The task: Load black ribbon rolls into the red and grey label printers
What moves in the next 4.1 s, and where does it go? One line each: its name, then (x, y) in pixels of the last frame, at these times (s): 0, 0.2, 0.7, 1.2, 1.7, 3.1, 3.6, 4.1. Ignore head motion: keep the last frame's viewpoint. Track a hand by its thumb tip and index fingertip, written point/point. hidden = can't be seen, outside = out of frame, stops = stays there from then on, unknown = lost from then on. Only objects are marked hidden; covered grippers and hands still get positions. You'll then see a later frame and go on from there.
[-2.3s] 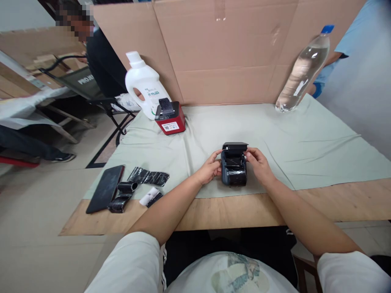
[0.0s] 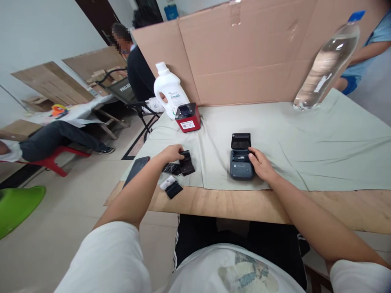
black ribbon roll: (170, 168) (170, 168) (158, 147) (238, 161) (245, 159) hidden hidden hidden
left hand: (184, 158)/(184, 154) (176, 156)/(173, 151) (161, 150)/(155, 138) (239, 166)/(240, 157) (249, 160)/(246, 156) (242, 161)/(240, 148) (239, 158)/(236, 147) (235, 150)/(226, 147)
right hand: (249, 153)/(246, 148) (248, 154)/(246, 148) (248, 155)/(246, 148) (253, 151)/(248, 148) (254, 150)/(249, 149) (247, 160)/(248, 146) (250, 156)/(249, 146) (236, 168)/(249, 147)

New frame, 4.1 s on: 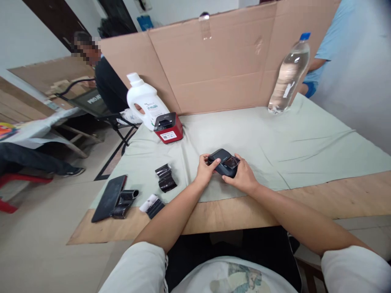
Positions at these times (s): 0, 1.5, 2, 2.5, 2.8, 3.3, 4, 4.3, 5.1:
grey label printer: (224, 163) (290, 123) stops
red label printer: (168, 128) (169, 128) (188, 131) (223, 158) (221, 159) (219, 160) (222, 160) stops
left hand: (219, 157)/(210, 156) (177, 121)/(161, 119) (196, 128)/(183, 125) (232, 173)/(218, 162) (208, 151)/(204, 153) (199, 151)/(209, 145) (210, 160)/(208, 145) (210, 164)/(211, 145) (211, 158)/(213, 145)
right hand: (222, 176)/(233, 152) (286, 143)/(303, 135) (286, 143)/(300, 137) (287, 144)/(297, 141) (273, 145)/(278, 140) (233, 168)/(235, 153) (232, 176)/(228, 170) (229, 174)/(227, 172) (234, 175)/(229, 169)

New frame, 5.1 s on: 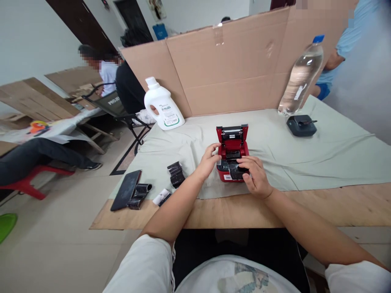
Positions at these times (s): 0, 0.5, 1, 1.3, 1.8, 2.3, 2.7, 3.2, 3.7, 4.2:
black ribbon roll: (176, 173) (176, 173) (176, 173) (176, 173) (176, 173) (211, 178) (237, 157) stops
black ribbon roll: (233, 158) (233, 158) (224, 158) (169, 169) (156, 186) (159, 172) stops
left hand: (220, 157)/(223, 144) (233, 158)/(235, 155) (218, 154)/(222, 144) (166, 166)/(169, 159) (167, 170)/(170, 159) (206, 181)/(214, 167) (234, 158)/(240, 151) (236, 156)/(240, 154) (225, 156)/(238, 155) (232, 157)/(237, 156)
right hand: (244, 174)/(238, 168) (249, 171)/(242, 165) (256, 164)/(249, 157) (250, 167)/(244, 160) (248, 167)/(243, 160) (244, 168)/(244, 159) (238, 174)/(241, 161) (239, 173)/(237, 167) stops

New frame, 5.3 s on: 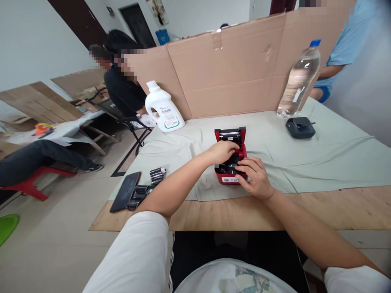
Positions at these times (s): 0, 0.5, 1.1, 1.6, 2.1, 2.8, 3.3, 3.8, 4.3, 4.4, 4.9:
grey label printer: (300, 128) (300, 128) (300, 128) (300, 128) (300, 128) (300, 128) (300, 128) (295, 128) (225, 162) (223, 162) (229, 166)
red label printer: (230, 161) (232, 161) (232, 160) (232, 162) (226, 157) (179, 132) stops
left hand: (233, 149)/(239, 149) (217, 154)/(223, 146) (227, 172)/(225, 158) (213, 163)/(214, 153) (210, 154)/(215, 151) (164, 129)/(166, 129) (221, 164)/(221, 161) (228, 168)/(229, 166) (223, 163)/(213, 150) (225, 164)/(211, 149) (230, 171)/(220, 149)
right hand: (238, 174)/(235, 169) (238, 174)/(235, 173) (230, 179)/(237, 156) (251, 162)/(248, 152) (244, 167)/(241, 155) (235, 177)/(232, 173) (260, 144)/(260, 139) (286, 133)/(299, 124) (224, 182)/(227, 162) (226, 177)/(227, 164) (232, 172)/(239, 154)

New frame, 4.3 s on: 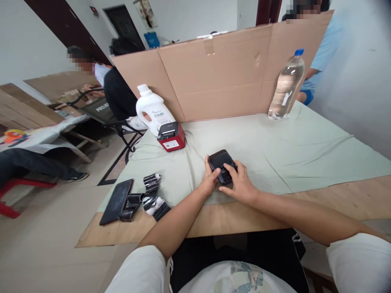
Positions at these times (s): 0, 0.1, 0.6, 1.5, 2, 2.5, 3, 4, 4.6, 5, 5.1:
grey label printer: (222, 165) (220, 166) (226, 169) (228, 172) (230, 176) (232, 176) (231, 177) stops
left hand: (220, 166)/(209, 154) (221, 168)/(207, 153) (227, 174)/(216, 153) (220, 169)/(218, 155) (221, 173)/(222, 160) (223, 173)/(223, 161) (218, 170)/(222, 166) (234, 176)/(234, 171) (233, 176)/(235, 168) stops
right hand: (221, 186)/(224, 165) (223, 181)/(223, 168) (229, 175)/(235, 156) (236, 169)/(236, 154) (241, 158)/(243, 167) (238, 161)/(242, 162) (239, 159)/(241, 167) (240, 160)/(241, 165) (239, 160)/(240, 165) stops

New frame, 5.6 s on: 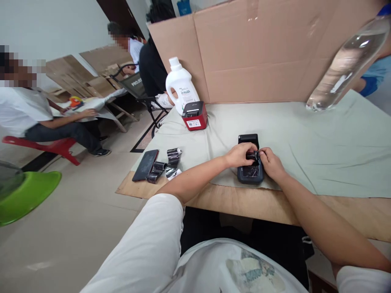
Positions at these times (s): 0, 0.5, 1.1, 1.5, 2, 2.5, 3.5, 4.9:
black ribbon roll: (251, 159) (253, 160) (195, 160) (187, 164) (177, 168) stops
white roll with black ribbon: (175, 174) (175, 174) (175, 174) (178, 178) (226, 177) (254, 159) (251, 161) hidden
left hand: (251, 160)/(257, 153) (250, 162)/(257, 155) (199, 159)/(205, 155) (179, 171)/(185, 165) (225, 177)/(232, 172) (252, 161)/(254, 157) (253, 167)/(250, 147) (248, 160)/(245, 148)
right hand: (260, 152)/(258, 153) (259, 153)/(257, 154) (259, 154)/(257, 155) (259, 154)/(258, 155) (259, 153)/(258, 155) (259, 154)/(257, 155) (264, 148)/(260, 145) (255, 159)/(254, 152)

